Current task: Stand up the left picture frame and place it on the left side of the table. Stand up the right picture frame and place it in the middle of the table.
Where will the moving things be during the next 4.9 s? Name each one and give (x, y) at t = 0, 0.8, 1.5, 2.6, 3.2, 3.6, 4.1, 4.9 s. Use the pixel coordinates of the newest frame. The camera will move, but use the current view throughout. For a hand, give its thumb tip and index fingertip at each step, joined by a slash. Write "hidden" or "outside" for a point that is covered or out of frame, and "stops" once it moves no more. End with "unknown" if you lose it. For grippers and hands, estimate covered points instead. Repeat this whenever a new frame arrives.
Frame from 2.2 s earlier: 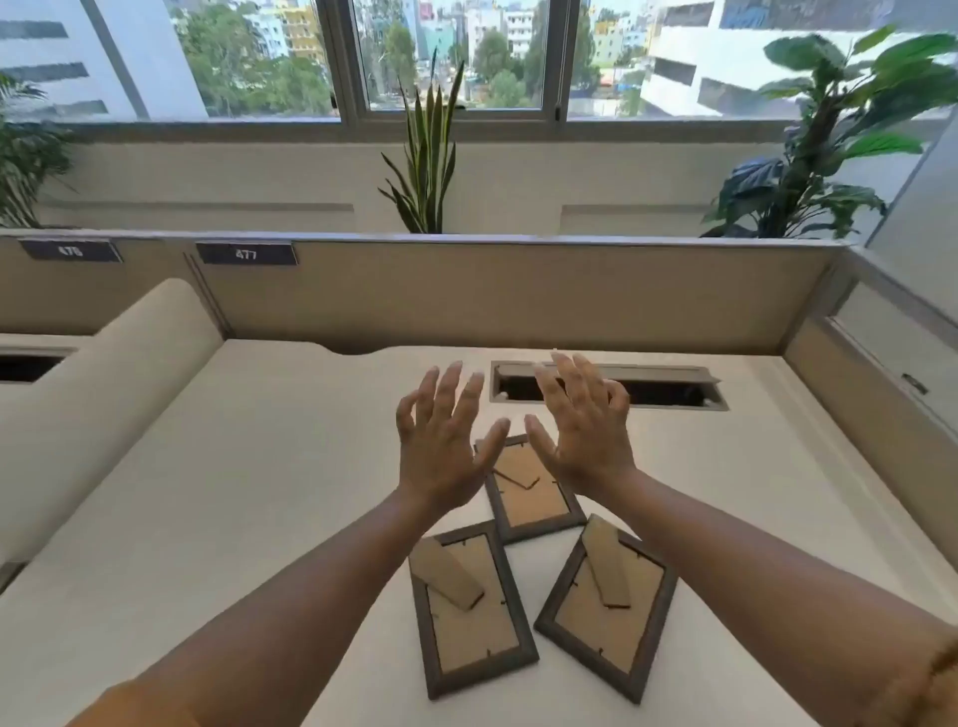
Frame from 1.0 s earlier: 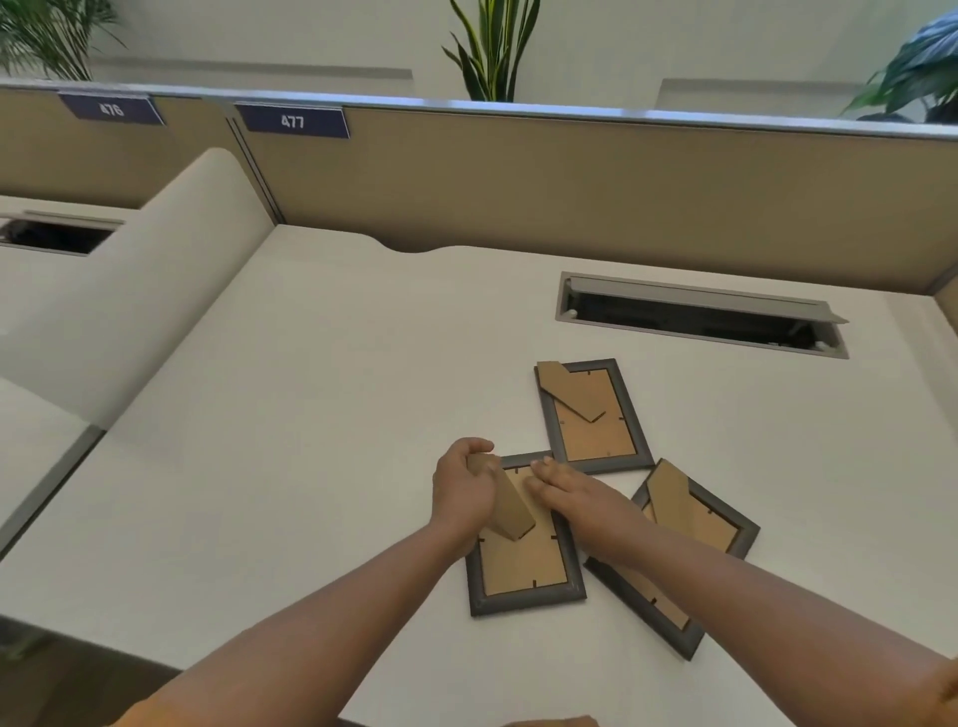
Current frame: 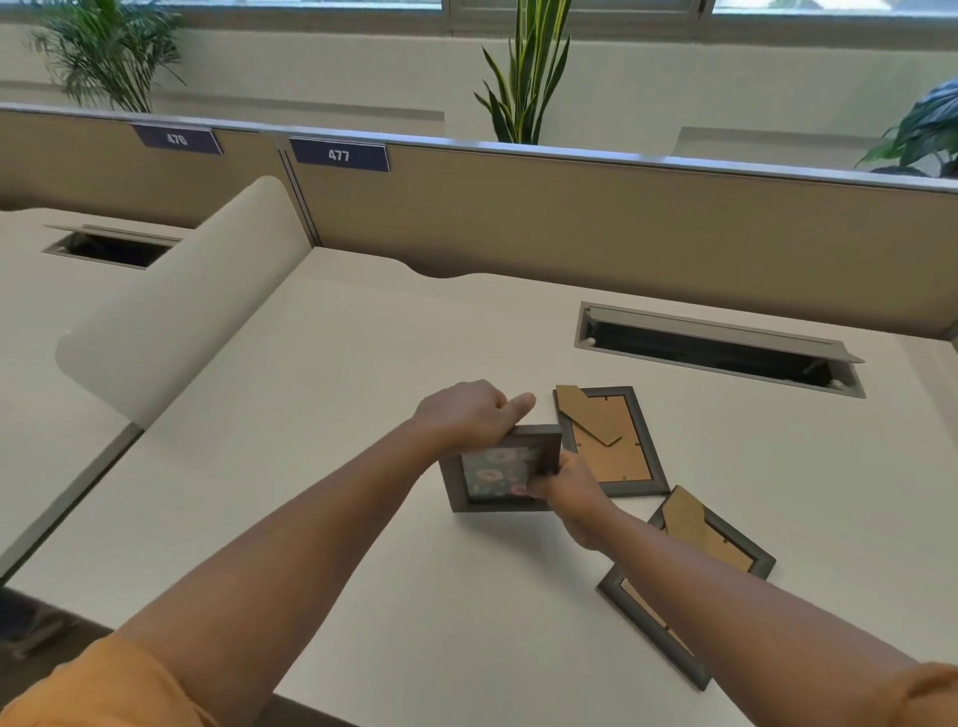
brown picture frame with donut print: (501, 469) (474, 453) (495, 445) stops
black picture frame with colorful flower print: (689, 585) (689, 585) (689, 585) (680, 577) (635, 507) (583, 489) (606, 475) (611, 472)
left hand: (532, 393)/(490, 435) (500, 387)/(479, 401) (616, 479)/(620, 476) (673, 504)/(679, 519) (696, 440)/(650, 458) (657, 423)/(604, 451) (662, 413)/(632, 434) (648, 365)/(634, 381)
right hand: (519, 491)/(514, 459) (496, 474)/(489, 447) (649, 500)/(645, 477) (745, 609)/(707, 535) (662, 540)/(647, 510) (609, 513)/(591, 476) (627, 495)/(613, 460) (666, 515)/(640, 478)

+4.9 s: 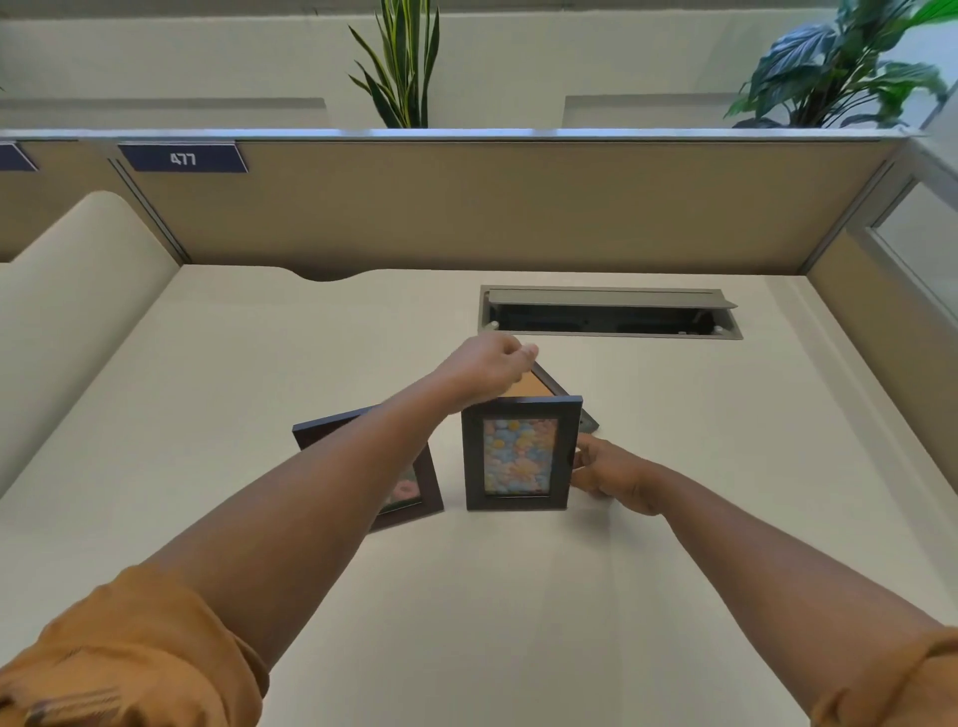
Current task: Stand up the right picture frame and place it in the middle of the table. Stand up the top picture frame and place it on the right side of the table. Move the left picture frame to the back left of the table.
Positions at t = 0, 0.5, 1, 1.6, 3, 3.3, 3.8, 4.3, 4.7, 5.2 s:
brown picture frame with birthday print: (534, 390) (530, 370) (533, 354) (637, 312) (688, 419) (670, 452) (657, 468) stops
left hand: (531, 347)/(523, 364) (502, 365)/(484, 363) (510, 345)/(514, 345) (615, 347)/(605, 354) (629, 406)/(632, 367) (631, 403)/(631, 381) (628, 400)/(611, 406) (634, 408)/(620, 413) (627, 420)/(620, 409) (467, 405)/(473, 363)
right hand: (576, 487)/(550, 456) (557, 429)/(580, 396) (557, 397)/(571, 384) (605, 345)/(589, 338) (684, 449)/(676, 416) (672, 478)/(669, 442) (665, 498)/(659, 464) (672, 498)/(668, 468) (655, 449)/(681, 381) (548, 460)/(546, 390)

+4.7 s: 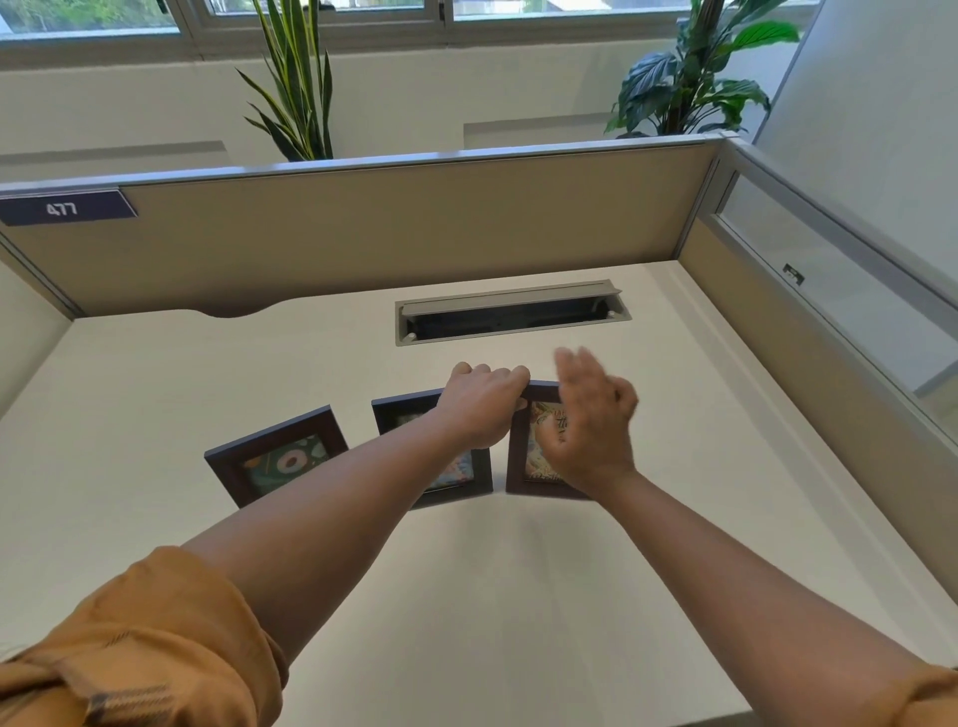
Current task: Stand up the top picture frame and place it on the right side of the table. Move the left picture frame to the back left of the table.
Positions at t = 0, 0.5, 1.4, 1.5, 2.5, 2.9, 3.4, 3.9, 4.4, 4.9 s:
brown picture frame with donut print: (284, 466) (284, 466) (268, 492) (265, 492) (190, 366) (159, 367) (137, 370) stops
left hand: (524, 396)/(518, 388) (377, 405)/(380, 367) (279, 404)/(295, 401) (276, 403)/(293, 399) (136, 359)/(186, 353) (102, 367)/(147, 356) (80, 371)/(130, 359) (83, 375)/(132, 361) (99, 427)/(109, 419) (200, 473)/(215, 468)
right hand: (551, 417)/(561, 354) (459, 444)/(447, 380) (311, 483)/(320, 445) (306, 485)/(306, 460) (230, 373)/(215, 361) (195, 375)/(181, 363) (172, 376)/(157, 364) (171, 374)/(157, 362) (214, 384)/(224, 358) (285, 460)/(274, 441)

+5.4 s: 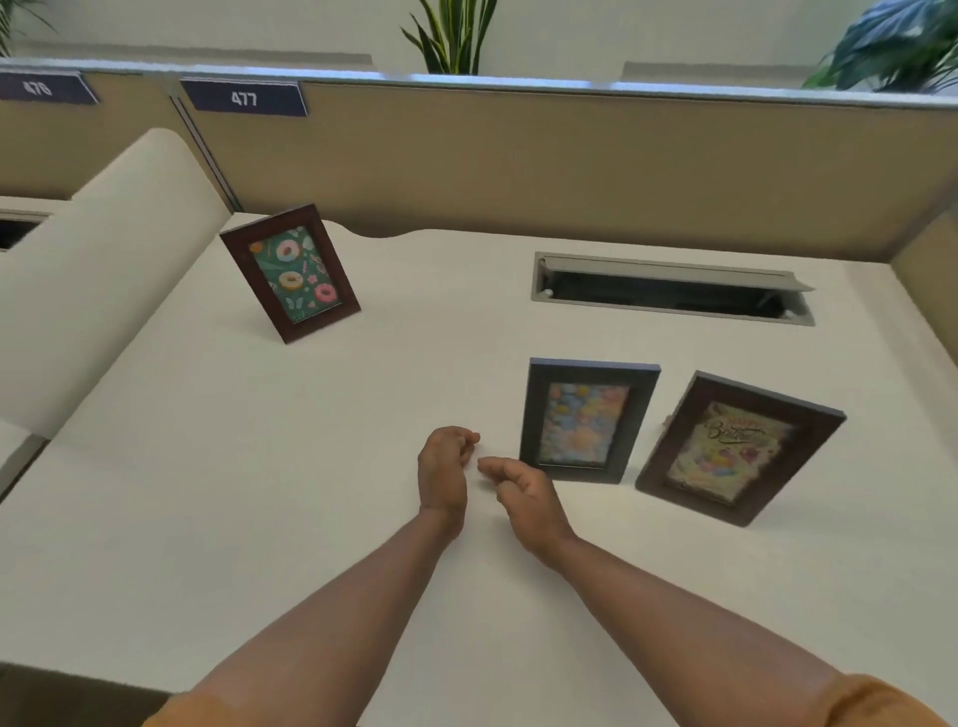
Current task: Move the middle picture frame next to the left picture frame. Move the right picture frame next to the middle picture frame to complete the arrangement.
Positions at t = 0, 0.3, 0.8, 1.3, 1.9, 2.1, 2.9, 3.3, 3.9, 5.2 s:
black picture frame with colorful flower print: (582, 423) (582, 423) (553, 406) (477, 363) (417, 280) (409, 265) (389, 252) (386, 253) (385, 253) (376, 249)
left hand: (458, 448)/(476, 443) (524, 452)/(533, 431) (504, 407)/(520, 393) (431, 370)/(448, 349) (369, 300)/(368, 276) (360, 280)/(354, 252) (308, 211)/(314, 206) (305, 212)/(310, 209) (310, 216)/(311, 204) (585, 434)/(591, 434)
right hand: (500, 489)/(476, 467) (571, 494)/(548, 489) (577, 462)/(593, 458) (492, 370)/(494, 351) (433, 289)/(432, 275) (426, 275)/(425, 261) (403, 255)/(402, 243) (400, 255)/(399, 243) (402, 256)/(401, 241) (600, 480)/(575, 455)

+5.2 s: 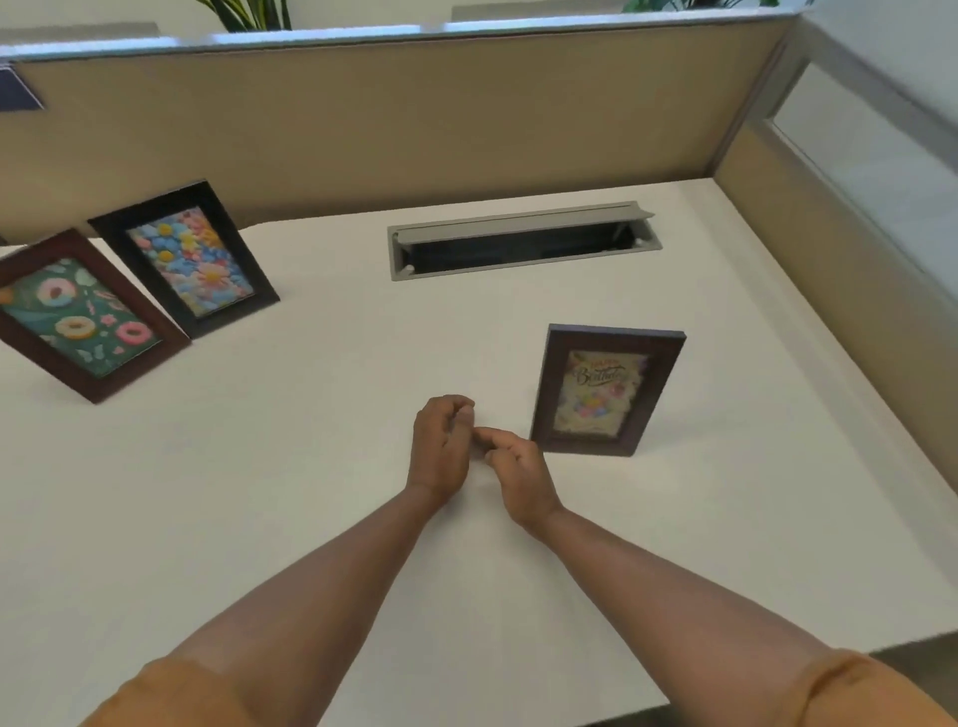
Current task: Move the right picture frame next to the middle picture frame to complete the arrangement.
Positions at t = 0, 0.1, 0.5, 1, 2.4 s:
brown picture frame with birthday print: (600, 391) (600, 391) (600, 391) (587, 375) (306, 220)
left hand: (465, 412)/(473, 409) (482, 417)/(489, 414) (536, 435)/(540, 412) (532, 419)/(537, 395) (258, 194)/(273, 162)
right hand: (490, 454)/(462, 435) (509, 466)/(483, 448) (609, 472)/(609, 457) (602, 400)/(598, 379) (343, 258)/(338, 236)

